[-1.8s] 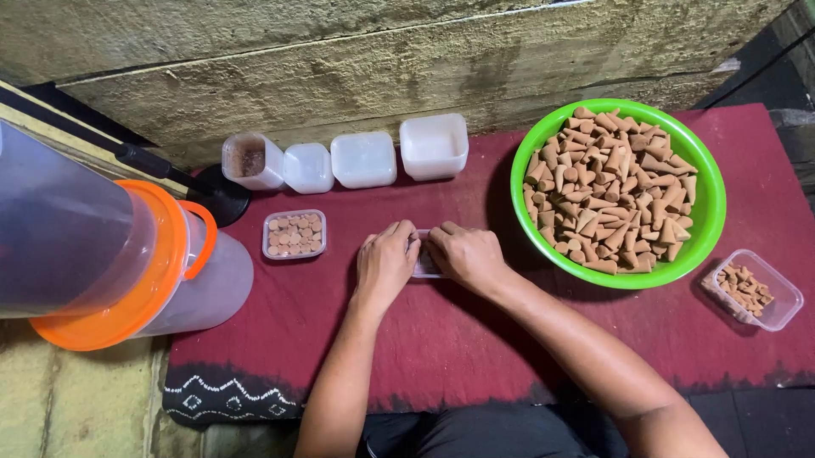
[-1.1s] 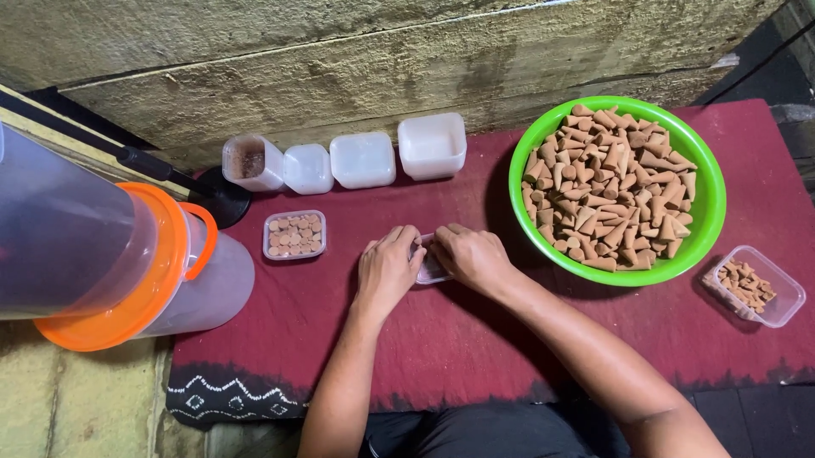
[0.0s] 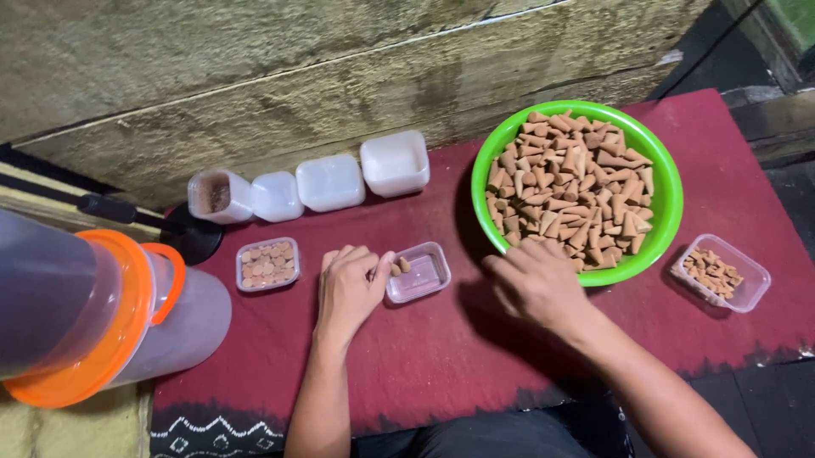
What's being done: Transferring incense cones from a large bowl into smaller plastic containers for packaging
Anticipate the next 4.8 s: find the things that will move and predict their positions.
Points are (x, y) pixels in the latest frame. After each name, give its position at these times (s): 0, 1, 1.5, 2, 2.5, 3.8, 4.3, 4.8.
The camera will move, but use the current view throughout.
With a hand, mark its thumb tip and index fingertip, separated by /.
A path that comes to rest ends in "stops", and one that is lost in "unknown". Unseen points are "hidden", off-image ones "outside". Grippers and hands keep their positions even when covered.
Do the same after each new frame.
brown incense cone: hidden hidden (477, 222) (411, 258) hidden hidden hidden hidden
brown incense cone: hidden hidden (603, 207) (456, 261) hidden hidden hidden hidden
left hand: (395, 260)/(375, 285) (530, 203)/(529, 197) (472, 228)/(477, 223) (408, 264)/(409, 258) (409, 264)/(403, 264) (404, 263)/(401, 256) stops
right hand: (496, 277)/(495, 267) (598, 213)/(602, 194) (609, 207)/(607, 198) (461, 262)/(456, 257) (431, 253)/(433, 258) (426, 258)/(432, 256) (422, 258)/(430, 257) (426, 255)/(436, 254)

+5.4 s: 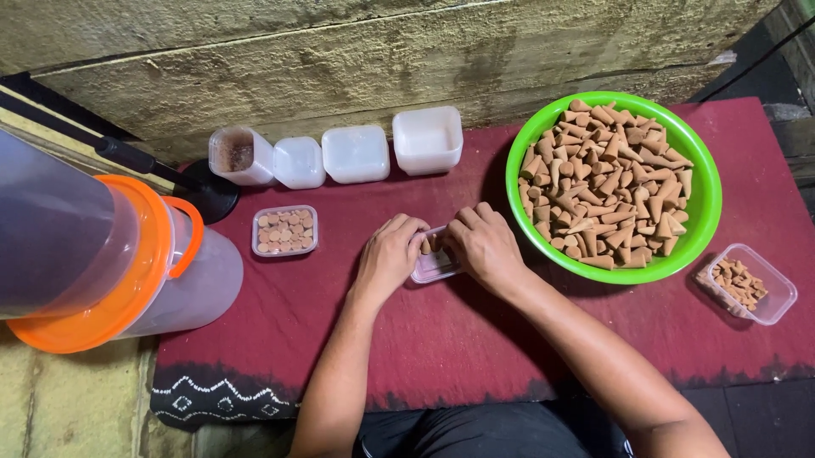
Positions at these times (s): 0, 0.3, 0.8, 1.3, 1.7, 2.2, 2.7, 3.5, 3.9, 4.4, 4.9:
left hand: (422, 237)/(428, 233) (421, 236)/(427, 233) (422, 236)/(428, 235) (422, 236)/(428, 235) (423, 236)/(428, 235) (422, 233)/(421, 222) (376, 222)/(394, 197) (604, 206)/(598, 203) (600, 226)/(599, 215) (607, 205)/(614, 196) (586, 206)/(596, 192)
right hand: (448, 239)/(457, 237) (445, 239)/(456, 242) (444, 241)/(451, 246) (449, 240)/(451, 246) (446, 238)/(452, 246) (448, 232)/(454, 236) (494, 254)/(513, 261) (659, 232)/(655, 237) (656, 235)/(649, 239) (647, 234)/(643, 221) (639, 238)/(642, 232)

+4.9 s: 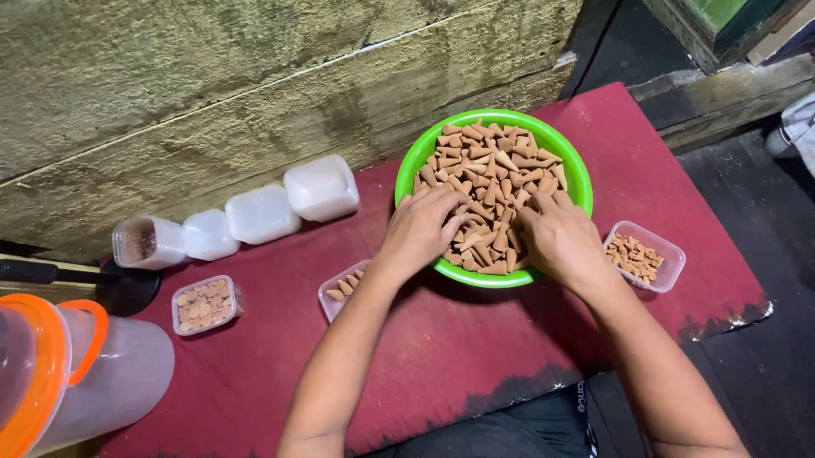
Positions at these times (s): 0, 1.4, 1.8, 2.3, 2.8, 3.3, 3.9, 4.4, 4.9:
brown incense cone: hidden hidden hidden (471, 198) (310, 292) (325, 307) hidden hidden hidden
brown incense cone: hidden hidden (564, 196) (543, 197) (397, 277) (350, 297) (342, 300) hidden hidden
left hand: (462, 220)/(468, 204) (512, 191)/(511, 191) (507, 192)/(509, 190) (467, 207)/(479, 190) (315, 298)/(315, 283) (333, 310)/(328, 307) stops
right hand: (527, 235)/(529, 229) (548, 210)/(561, 212) (560, 204)/(575, 208) (557, 208)/(560, 193) (413, 278)/(407, 272) (350, 299)/(354, 295) (348, 306)/(351, 301) stops

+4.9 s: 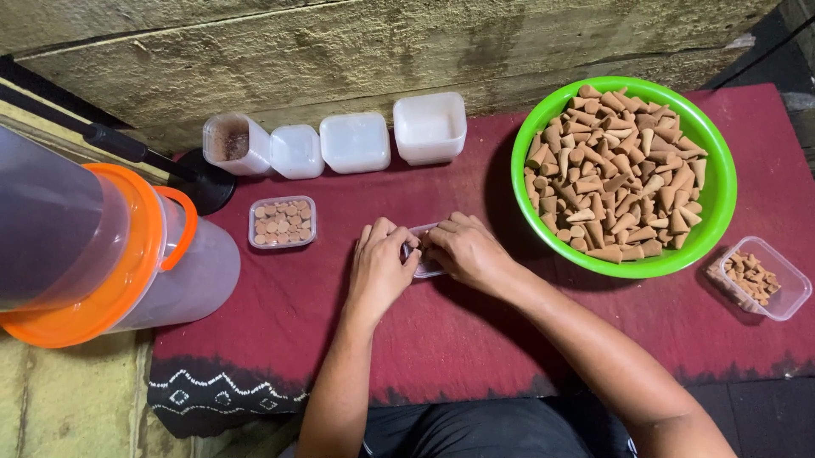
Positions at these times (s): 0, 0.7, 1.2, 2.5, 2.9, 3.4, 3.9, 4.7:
brown incense cone: hidden hidden hidden hidden (496, 188) (451, 241) (437, 246) hidden
brown incense cone: hidden hidden hidden hidden (638, 157) (468, 244) (450, 243) hidden
left hand: (415, 257)/(412, 248) (418, 257)/(411, 246) (408, 245)/(399, 251) (602, 166)/(598, 153) (504, 196)/(506, 189) (449, 247)/(448, 239) (437, 254)/(436, 248) (433, 253)/(430, 248)
right hand: (430, 257)/(436, 251) (431, 255)/(433, 247) (438, 253)/(448, 251) (617, 183)/(632, 176) (649, 164)/(649, 147) (477, 247)/(478, 243) (456, 246)/(458, 248) (450, 245)/(451, 249)

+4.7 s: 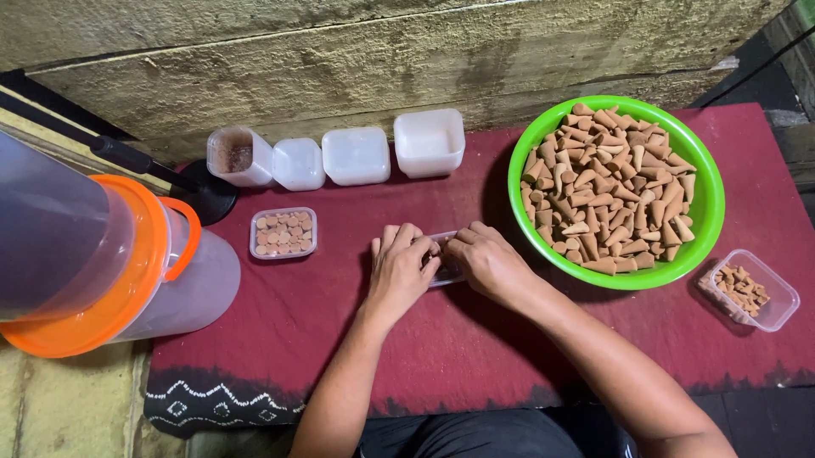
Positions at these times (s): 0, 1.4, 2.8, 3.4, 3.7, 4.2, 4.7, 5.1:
left hand: (435, 263)/(432, 257) (397, 228)/(395, 246) (375, 218)/(386, 218) (378, 219)/(389, 220) (361, 214)/(372, 233) (485, 230)/(505, 230) (583, 211)/(587, 201) (636, 211)/(639, 197)
right hand: (451, 255)/(452, 258) (472, 269)/(490, 270) (527, 253)/(503, 279) (523, 262)/(502, 290) (501, 282)/(499, 285) (617, 233)/(619, 220) (676, 204)/(682, 196) (694, 201)/(699, 191)

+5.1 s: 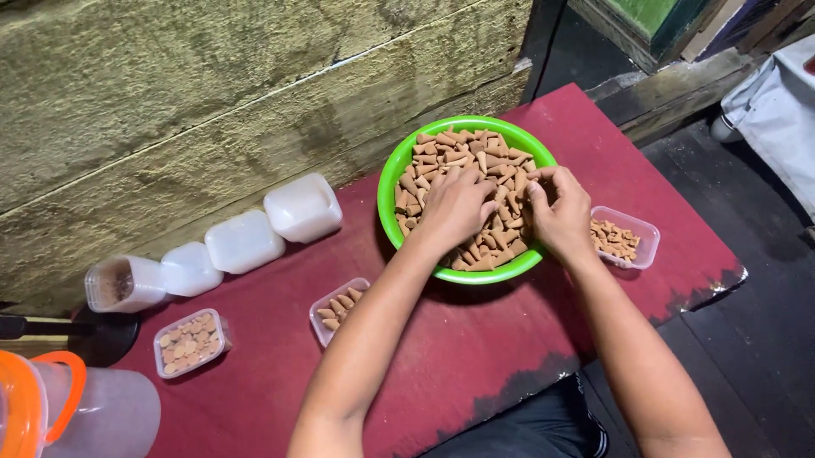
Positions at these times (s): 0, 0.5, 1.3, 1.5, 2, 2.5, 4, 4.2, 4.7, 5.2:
brown incense cone: hidden (424, 212) (328, 337) (329, 337) (332, 334) hidden (335, 338) (335, 338) (335, 338) hidden
brown incense cone: (534, 176) (529, 181) (333, 327) (338, 326) (340, 325) (338, 327) hidden (338, 335) (338, 336) hidden
left hand: (495, 206)/(494, 193) (428, 214)/(425, 207) (326, 338)/(329, 336) (327, 340)/(329, 340) (331, 340)/(331, 335) (334, 338)/(330, 332) (294, 320)/(298, 316) (291, 320)/(296, 316) (258, 334)/(266, 299) (390, 253)/(394, 241)
right hand: (532, 182)/(531, 173) (537, 187)/(533, 174) (340, 331)/(344, 327) (345, 328)/(343, 325) (351, 328)/(347, 325) (349, 332)/(345, 333) (346, 334)/(349, 334) (346, 332)/(344, 328) (390, 325)/(403, 321) (524, 213)/(514, 209)

